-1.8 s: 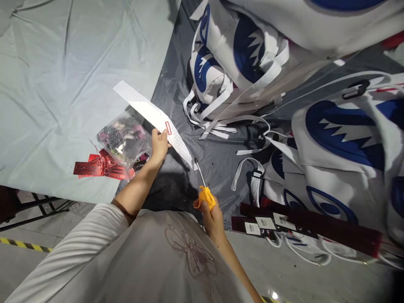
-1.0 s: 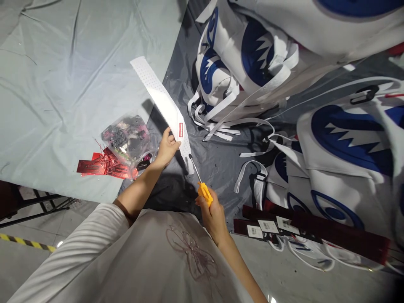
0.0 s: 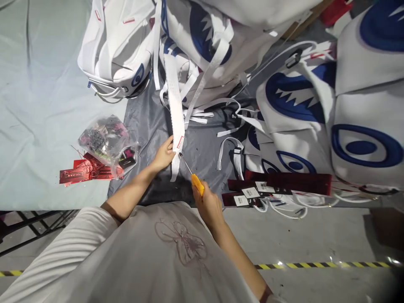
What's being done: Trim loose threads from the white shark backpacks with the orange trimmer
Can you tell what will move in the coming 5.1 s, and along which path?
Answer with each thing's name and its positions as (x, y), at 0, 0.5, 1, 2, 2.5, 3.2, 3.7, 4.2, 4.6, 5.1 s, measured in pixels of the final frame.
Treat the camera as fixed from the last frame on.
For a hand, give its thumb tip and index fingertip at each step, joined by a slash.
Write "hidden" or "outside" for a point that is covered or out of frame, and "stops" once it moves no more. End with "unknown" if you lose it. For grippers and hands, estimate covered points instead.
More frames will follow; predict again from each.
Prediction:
white perforated strap with red label: (175, 114) (188, 130) (194, 140) (169, 140) (163, 143) (115, 145) (142, 143) (171, 146) (175, 147) (176, 144)
orange thread trimmer: (196, 183) (211, 194) (214, 202) (218, 207) (221, 200) (232, 203) (243, 203) (241, 204) (247, 211) (239, 216)
left hand: (178, 155)/(176, 135) (187, 168)/(186, 146) (198, 177)/(193, 150) (193, 158)/(183, 150) (182, 145)/(176, 138) (155, 138)/(145, 129) (182, 145)/(173, 133) (214, 157)/(205, 144) (218, 160)/(207, 149) (203, 154)/(194, 148)
right hand: (194, 186)/(194, 181) (209, 199)/(208, 192) (211, 207)/(211, 200) (217, 213)/(215, 205) (220, 208)/(214, 196) (233, 210)/(221, 192) (243, 211)/(229, 190) (239, 212)/(228, 202) (245, 221)/(234, 206) (239, 227)/(228, 209)

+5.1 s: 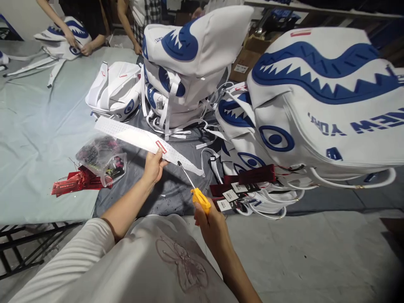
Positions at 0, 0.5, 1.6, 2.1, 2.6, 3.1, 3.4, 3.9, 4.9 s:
white perforated strap with red label: (146, 141) (144, 140) (145, 139) (144, 137) (146, 141) (148, 142) (149, 142) (149, 141) (136, 147)
orange thread trimmer: (200, 198) (198, 197) (196, 195) (196, 196) (196, 198) (197, 200) (194, 203) stops
left hand: (164, 147)/(162, 146) (162, 148)/(159, 145) (163, 148)/(160, 146) (162, 148)/(159, 147) (163, 152)/(159, 151) (163, 156)/(161, 155) (163, 158)/(161, 156) (163, 159)/(161, 156) (154, 153)/(151, 150)
right hand: (197, 202)/(195, 197) (195, 202)/(193, 197) (194, 199)/(194, 194) (193, 199)/(193, 195) (192, 201)/(193, 197) (193, 205)/(194, 203) (192, 206)/(194, 205) (190, 209)/(192, 208) (191, 207)/(190, 204)

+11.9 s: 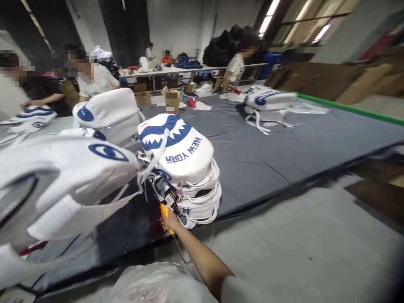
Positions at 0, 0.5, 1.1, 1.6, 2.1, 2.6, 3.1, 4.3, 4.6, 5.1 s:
orange thread trimmer: (166, 215) (183, 190) (186, 208) (113, 258) (118, 259) (114, 263) (119, 257) hidden hidden hidden
white shark backpack: hidden (117, 177) (143, 187) (139, 191) (134, 193) (132, 192) (133, 193) (140, 193) (136, 192) (135, 192)
right hand: (160, 218)/(161, 211) (178, 188)/(179, 188) (182, 212)/(181, 204) (165, 205)/(162, 201) (147, 228)/(144, 225) (139, 234)/(139, 237) (144, 238)/(140, 240) (172, 186)/(171, 186) (166, 179)/(165, 177) (159, 225)/(152, 227)

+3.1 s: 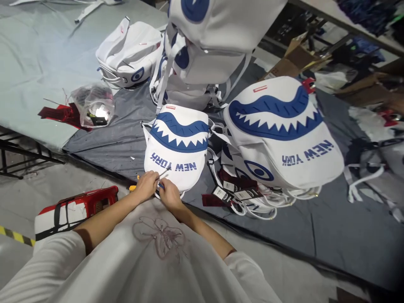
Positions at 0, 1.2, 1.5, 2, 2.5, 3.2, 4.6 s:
orange thread trimmer: (138, 185) hidden hidden hidden (137, 157) (155, 180) (139, 199)
white shark backpack: (177, 147) (178, 148) (179, 147) (180, 147) (179, 148) (156, 133) (156, 133)
white shark backpack: (284, 135) (284, 135) (284, 135) (284, 135) (284, 135) (295, 123) (187, 151)
right hand: (164, 188)/(159, 187) (214, 166)/(211, 165) (213, 155)/(212, 152) (181, 189)/(174, 185) (188, 197)/(181, 191) (295, 150)/(290, 152) (240, 166)/(233, 164)

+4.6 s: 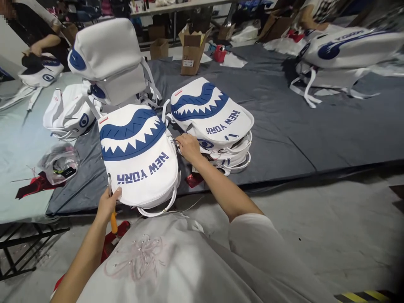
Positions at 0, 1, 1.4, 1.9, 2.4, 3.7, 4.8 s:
orange thread trimmer: (114, 217) (120, 219) (122, 218) (124, 217) (126, 215) hidden (212, 150)
white shark backpack: (138, 156) (147, 150) (137, 155) (131, 157) (132, 160) (130, 156) (130, 156)
white shark backpack: (211, 114) (211, 114) (211, 114) (211, 114) (211, 114) (204, 116) (202, 127)
left hand: (120, 189)/(118, 187) (119, 189)/(122, 185) (131, 204)/(125, 194) (132, 213)/(114, 198) (129, 213)/(118, 201) (184, 197)/(185, 193) (217, 154)/(211, 151)
right hand: (176, 142)/(174, 143) (161, 192)/(158, 198) (136, 207)/(139, 207) (118, 205)/(124, 203) (118, 205)/(122, 205) (233, 146)/(229, 144) (229, 150)/(227, 153)

